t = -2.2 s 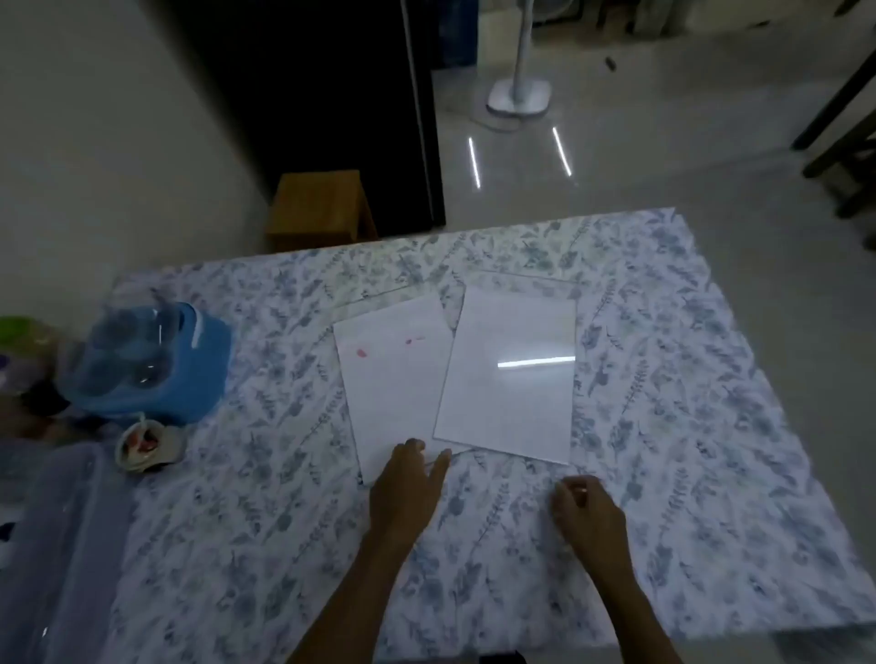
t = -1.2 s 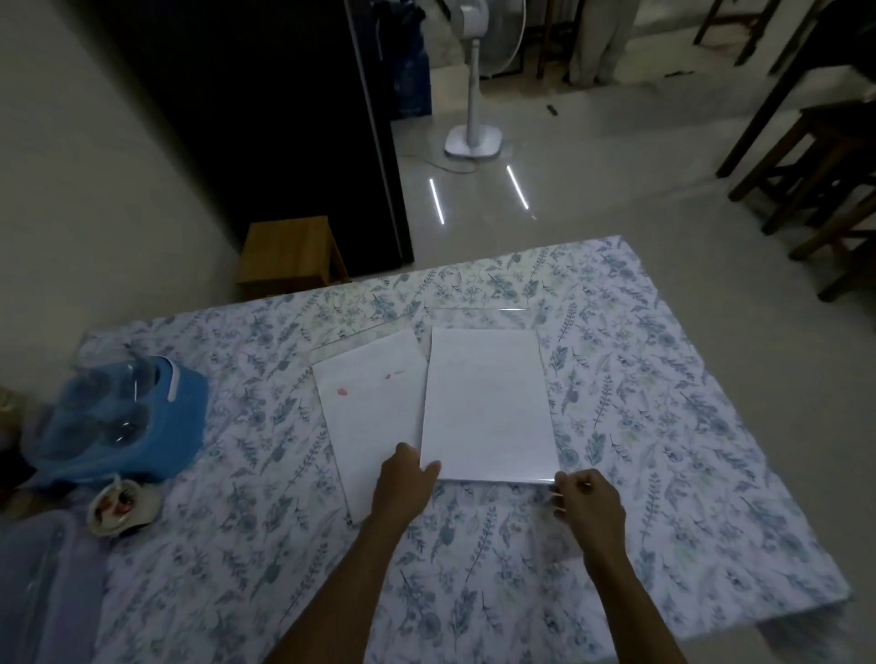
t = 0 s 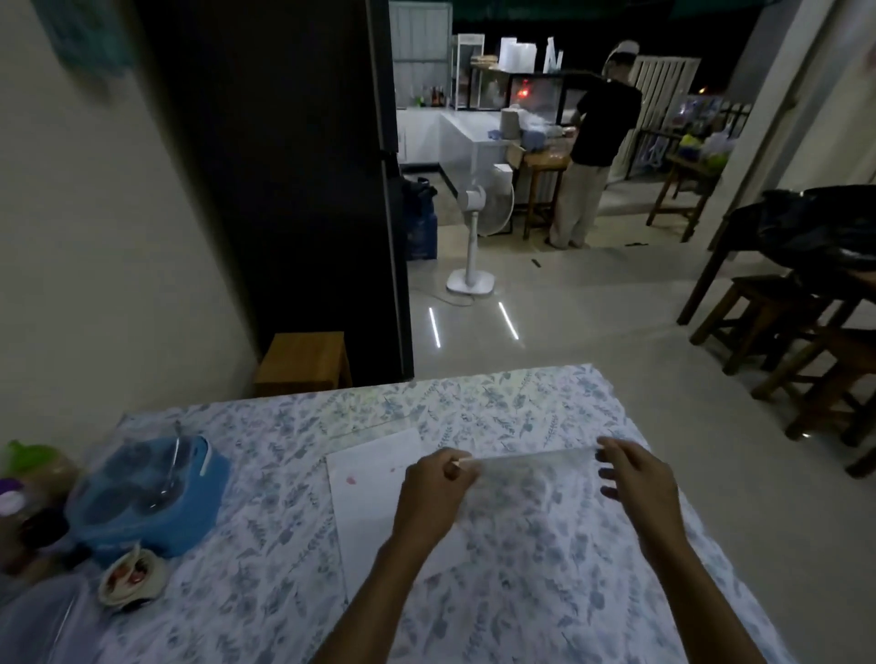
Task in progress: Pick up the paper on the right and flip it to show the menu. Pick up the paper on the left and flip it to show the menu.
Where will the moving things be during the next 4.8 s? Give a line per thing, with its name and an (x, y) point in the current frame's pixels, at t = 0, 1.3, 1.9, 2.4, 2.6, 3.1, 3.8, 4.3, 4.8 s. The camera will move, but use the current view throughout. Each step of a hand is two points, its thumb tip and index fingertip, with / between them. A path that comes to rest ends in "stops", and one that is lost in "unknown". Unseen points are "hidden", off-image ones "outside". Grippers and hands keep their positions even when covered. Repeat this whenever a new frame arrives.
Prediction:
Thai food menu in clear acrylic stand: (531, 470) (504, 422) stops
Chinese food menu in clear acrylic stand: (379, 504) (379, 504) (379, 504) (372, 512) (356, 519) (346, 533) (332, 470) (338, 455) (345, 457)
left hand: (478, 465)/(474, 462) (458, 407)/(434, 399) (353, 525)/(332, 526) (336, 549)/(320, 535) (304, 556)/(292, 538) (260, 579)/(275, 560) (261, 457)/(262, 463) (275, 438)/(272, 437) (289, 459)/(283, 488)
right hand: (611, 442)/(597, 442) (544, 425)/(557, 429) (440, 520)/(452, 518) (410, 543)/(430, 540) (403, 570)/(399, 543) (415, 560)/(397, 545) (375, 435)/(383, 436) (375, 419)/(381, 418) (383, 427)/(392, 428)

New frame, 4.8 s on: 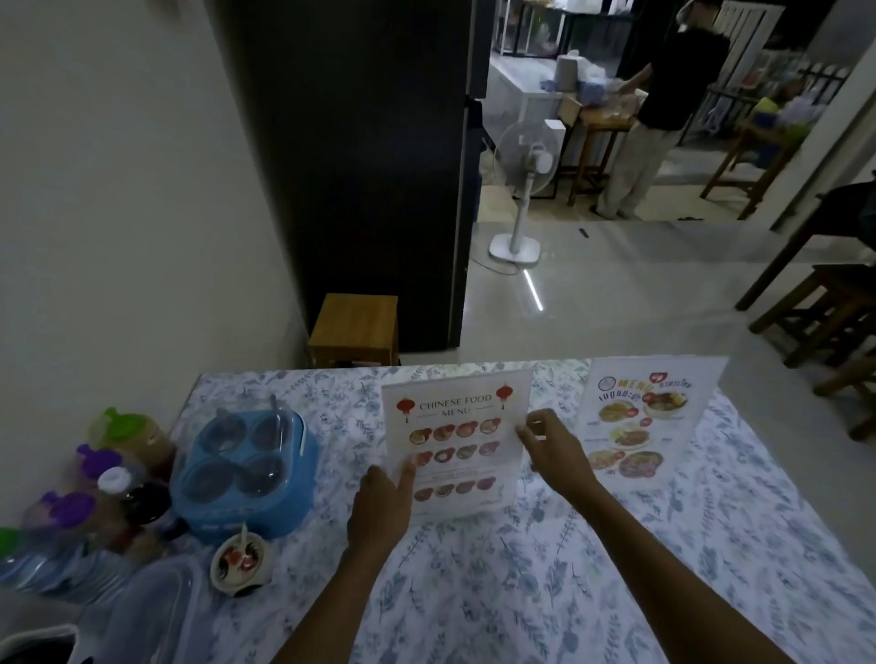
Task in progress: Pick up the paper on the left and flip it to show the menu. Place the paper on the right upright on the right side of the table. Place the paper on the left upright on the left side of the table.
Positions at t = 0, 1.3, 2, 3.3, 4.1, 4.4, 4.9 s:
Thai food menu in clear acrylic stand: (641, 424) (636, 404) (708, 316) (690, 320) stops
left hand: (416, 452)/(398, 479) (609, 443)/(582, 434) (682, 346)/(652, 351) (664, 355)/(629, 352) (526, 481)/(496, 479) (409, 487)/(382, 497) (405, 470)/(396, 478)
right hand: (519, 424)/(524, 424) (666, 439)/(665, 429) (731, 343)/(741, 331) (696, 382)/(705, 385) (532, 460)/(545, 443) (503, 472)/(514, 451) (519, 465)/(516, 462)

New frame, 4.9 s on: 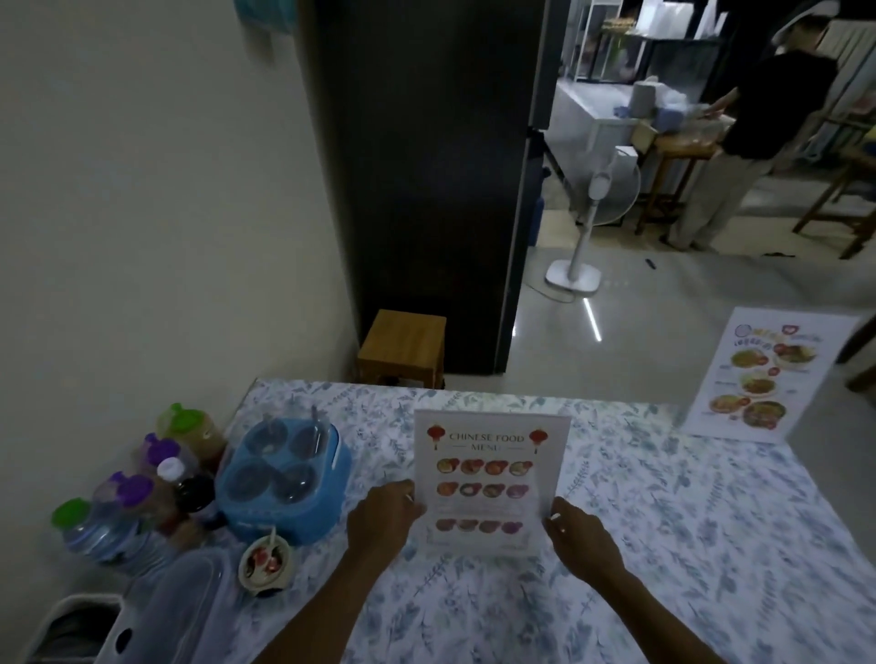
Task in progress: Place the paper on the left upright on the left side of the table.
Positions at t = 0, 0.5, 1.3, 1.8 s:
Chinese food menu in clear acrylic stand: (485, 482) (472, 414) (283, 345) (278, 344)
left hand: (427, 501)/(418, 508) (409, 429)/(402, 438) (247, 349)/(234, 354) (243, 350)/(223, 353)
right hand: (546, 514)/(544, 510) (525, 455)/(521, 448) (332, 367)/(329, 372) (322, 372)/(327, 367)

